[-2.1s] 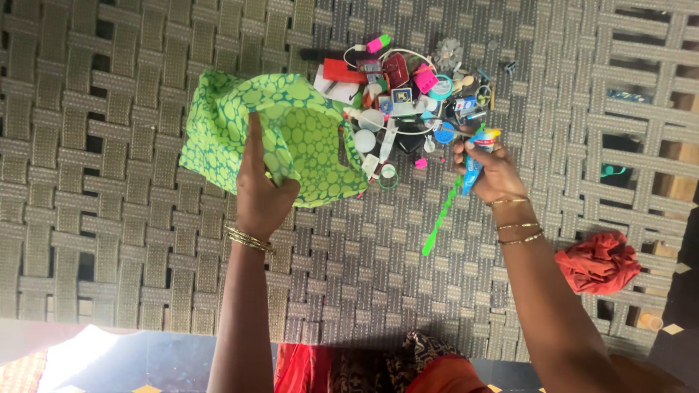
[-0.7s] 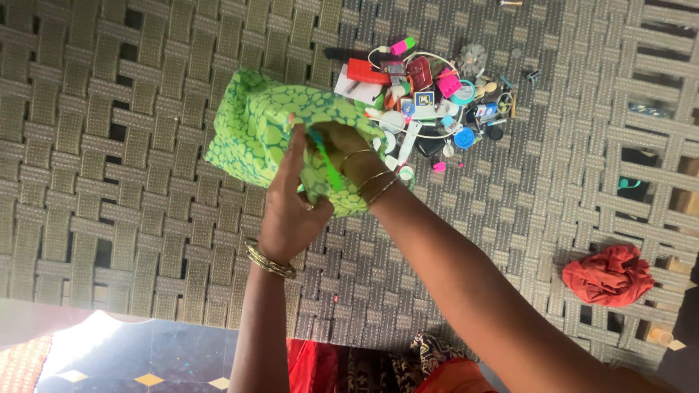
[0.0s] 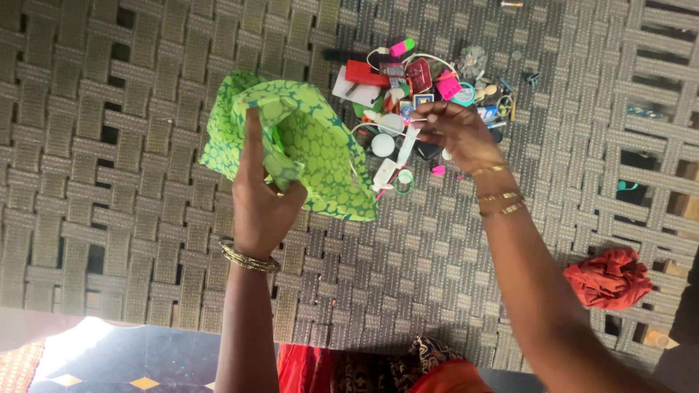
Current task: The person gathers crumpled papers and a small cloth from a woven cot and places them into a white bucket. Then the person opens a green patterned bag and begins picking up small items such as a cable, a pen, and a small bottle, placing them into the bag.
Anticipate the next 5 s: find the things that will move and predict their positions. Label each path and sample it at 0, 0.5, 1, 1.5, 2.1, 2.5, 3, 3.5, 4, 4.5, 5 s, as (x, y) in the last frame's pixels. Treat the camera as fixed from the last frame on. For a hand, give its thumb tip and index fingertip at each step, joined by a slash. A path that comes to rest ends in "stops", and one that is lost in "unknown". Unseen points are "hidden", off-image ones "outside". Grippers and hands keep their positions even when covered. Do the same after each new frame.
green patterned bag: (289, 145) (289, 143) (284, 144) (283, 153) (287, 153) (285, 155) (278, 160) stops
long white cable: (377, 126) (389, 130) (431, 106) (495, 82) (539, 128) (566, 118) (537, 121) (559, 66) (422, 77) (360, 112) (334, 133)
left hand: (291, 181)/(247, 107) (294, 178)/(251, 104) (308, 174)/(266, 108) (306, 177)/(279, 135) (315, 177)/(300, 145) (327, 183)/(324, 168) (465, 176)/(438, 89) (439, 122)/(444, 121) (379, 53)/(375, 62) (317, 80)/(361, 71) (303, 78)/(306, 101)
right hand: (432, 120)/(424, 111) (425, 145)/(427, 141) (455, 105)/(460, 104) (522, 65)/(524, 61) (574, 111)/(574, 98) (631, 115)/(627, 84) (614, 144)/(604, 104) outside (486, 132)/(475, 114) (405, 170)/(393, 165) (399, 141)/(392, 134)

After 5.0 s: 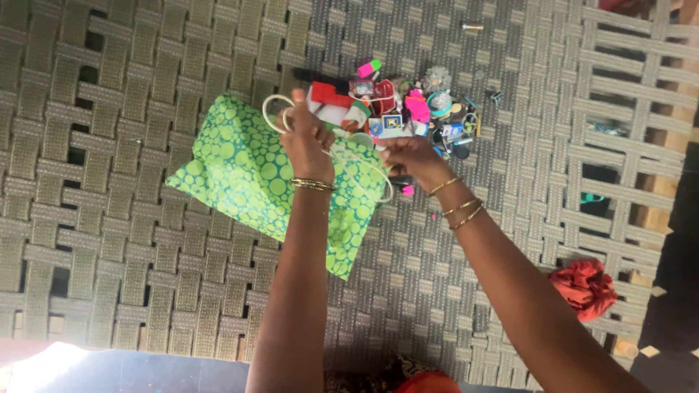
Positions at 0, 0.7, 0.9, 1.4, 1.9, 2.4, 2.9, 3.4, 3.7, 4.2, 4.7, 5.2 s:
green patterned bag: (271, 180) (271, 180) (271, 180) (271, 180) (271, 180) (282, 161) (281, 161) (274, 149) (271, 168) (273, 195) (246, 203) (235, 201)
long white cable: (328, 147) (326, 160) (329, 164) (373, 146) (352, 121) (415, 153) (400, 180) (379, 179) (357, 122) (483, 107) (284, 169) (247, 164)
short white cable: (380, 97) (366, 79) (370, 79) (364, 93) hidden hidden hidden hidden hidden hidden hidden hidden
left hand: (300, 96)/(302, 117) (302, 117)/(310, 111) (310, 122)/(316, 115) (351, 110)/(354, 92) (347, 101)/(352, 88) (369, 201)/(350, 186) (364, 201)/(349, 161) (311, 164)/(322, 164) (220, 199)/(227, 133) (240, 211)/(215, 126) (239, 217)/(188, 121) (227, 219)/(170, 123)
right hand: (389, 155)/(382, 148) (390, 99)/(375, 90) (394, 90)/(388, 85) (380, 109)/(375, 102) (374, 143)/(361, 120) (404, 133)/(404, 128) (393, 161)/(394, 152) (355, 141)/(363, 127) (340, 140)/(345, 118) (468, 74)/(459, 38) (257, 179)/(259, 153) (234, 193)/(236, 151)

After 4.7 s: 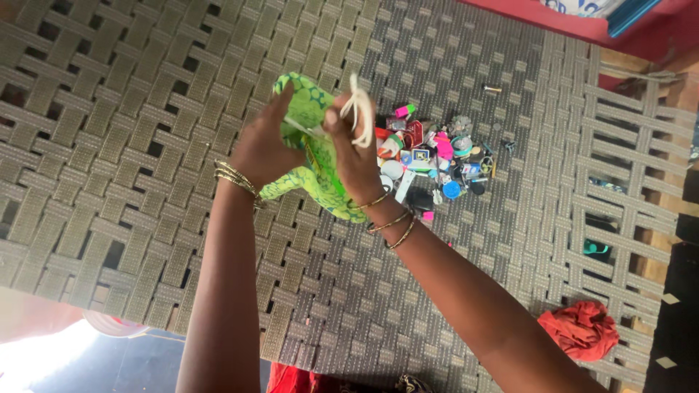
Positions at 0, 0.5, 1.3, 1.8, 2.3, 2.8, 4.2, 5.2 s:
green patterned bag: (311, 151) (306, 141) (308, 109) (325, 86) (319, 84) (318, 99) (323, 72) (317, 89)
long white cable: (352, 115) (308, 137) hidden hidden hidden hidden hidden hidden
small white and orange bottle: (391, 146) (391, 146) (391, 146) (394, 141) (397, 136) (409, 105) hidden hidden
red and white plug adapter: (413, 133) (413, 133) (413, 133) (413, 133) (413, 133) hidden (420, 108) (438, 112)
left hand: (304, 161)/(287, 81) (299, 154)/(281, 74) (300, 134)/(264, 58) (313, 117)/(289, 40) (318, 116)/(297, 40) (330, 132)/(308, 57) (313, 92)/(288, 19) (319, 115)/(297, 46)
right hand: (332, 118)/(335, 102) (295, 157)/(301, 127) (400, 92)/(396, 88) (399, 136)/(384, 122) (400, 142)/(397, 131) (410, 113)/(407, 97) (413, 112)/(415, 90) (456, 112)/(438, 95)

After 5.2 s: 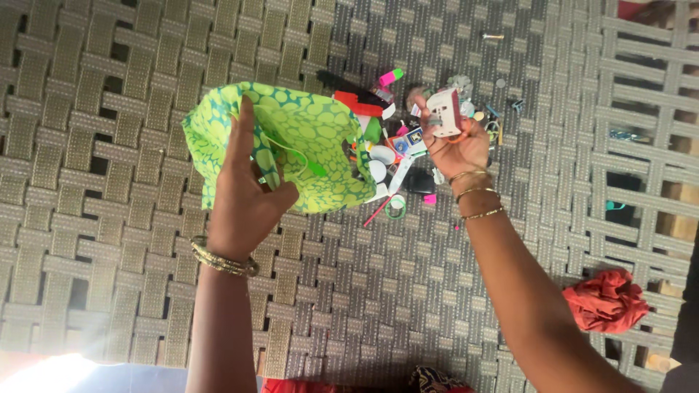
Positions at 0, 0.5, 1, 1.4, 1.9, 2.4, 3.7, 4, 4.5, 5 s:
green patterned bag: (282, 147) (284, 155) (272, 144) (280, 143) (288, 147) (288, 148) (287, 157) (287, 160) (284, 163) (268, 155)
red and white plug adapter: (443, 114) (394, 139) hidden hidden hidden hidden hidden hidden hidden hidden
colourful toy blocks and tube bunch: (408, 143) (408, 143) (408, 143) (409, 146) (409, 148) (413, 151) (435, 130) (437, 131) (361, 140) (267, 159)
left hand: (289, 183)/(241, 95) (307, 187)/(265, 101) (292, 174)/(230, 86) (278, 172)/(216, 80) (287, 177)/(230, 85) (287, 185)/(234, 87) (295, 194)/(251, 106) (300, 197)/(258, 112) (302, 196)/(264, 112) (280, 184)/(217, 97)
right hand: (467, 120)/(443, 96) (412, 134)/(370, 117) (279, 161)/(270, 130) (400, 130)/(385, 118) (423, 152)/(404, 131) (419, 162)/(410, 139) (447, 136)/(427, 122) (443, 144)/(434, 113) (372, 172)/(350, 116) (263, 178)/(256, 136)

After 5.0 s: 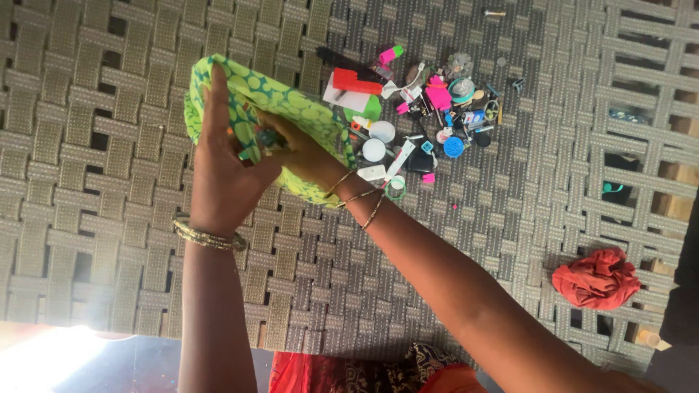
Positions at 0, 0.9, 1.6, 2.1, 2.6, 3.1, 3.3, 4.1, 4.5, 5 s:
green patterned bag: (266, 126) (284, 124) (284, 131) (284, 132) (284, 130) (282, 139) (279, 143) (272, 150) stops
black earbud case: (421, 160) (418, 164) (430, 153) (432, 178) (414, 182) (422, 169) (381, 153) (295, 136) (299, 153) (296, 162)
green ring with small white cap: (396, 187) (396, 187) (396, 187) (396, 187) (403, 189) (402, 154) (353, 145) hidden hidden hidden
left hand: (279, 157)/(212, 62) (292, 160)/(243, 63) (291, 175)/(254, 86) (291, 174)/(253, 87) (289, 174)/(250, 87) (293, 181)/(256, 95) (293, 183)/(262, 101) (320, 156)/(299, 131) (314, 162)/(307, 141) (309, 177)/(298, 145)
right hand: (262, 155)/(254, 111) (416, 176)/(402, 146) (421, 161)/(417, 143) (423, 165)/(419, 159) (398, 189)/(406, 176) (409, 155)/(412, 139) (361, 147)/(364, 125) (314, 144)/(297, 101) (312, 151)/(293, 114) (311, 149)/(299, 116)

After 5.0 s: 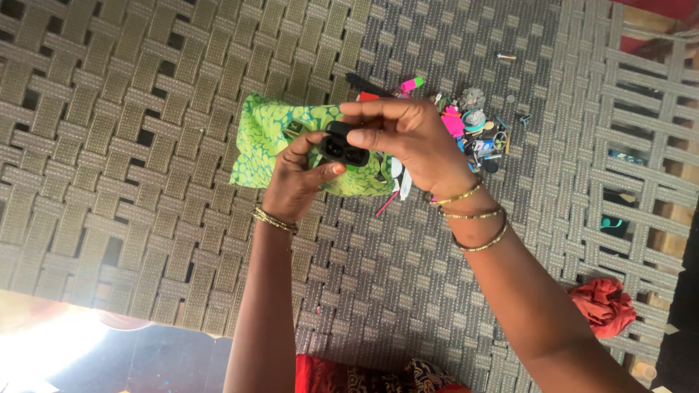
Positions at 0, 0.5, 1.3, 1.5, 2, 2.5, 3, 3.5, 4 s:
green patterned bag: (309, 146) (309, 146) (309, 146) (309, 146) (324, 134) (324, 132) stops
black earbud case: (345, 145) (340, 141) (347, 129) (358, 148) (331, 159) (327, 142) stops
left hand: (342, 169)/(334, 140) (336, 161)/(328, 132) (343, 145)/(331, 134) (318, 137)/(309, 107) (318, 158)/(305, 84) (323, 158)/(305, 82) (337, 161)/(320, 82) stops
right hand: (354, 138)/(346, 110) (351, 142)/(343, 115) (355, 162)/(351, 108) (361, 171)/(358, 133) (330, 171)/(326, 158) (454, 155)/(452, 145) (455, 174)/(456, 154) (466, 162)/(465, 149) (471, 144)/(472, 143)

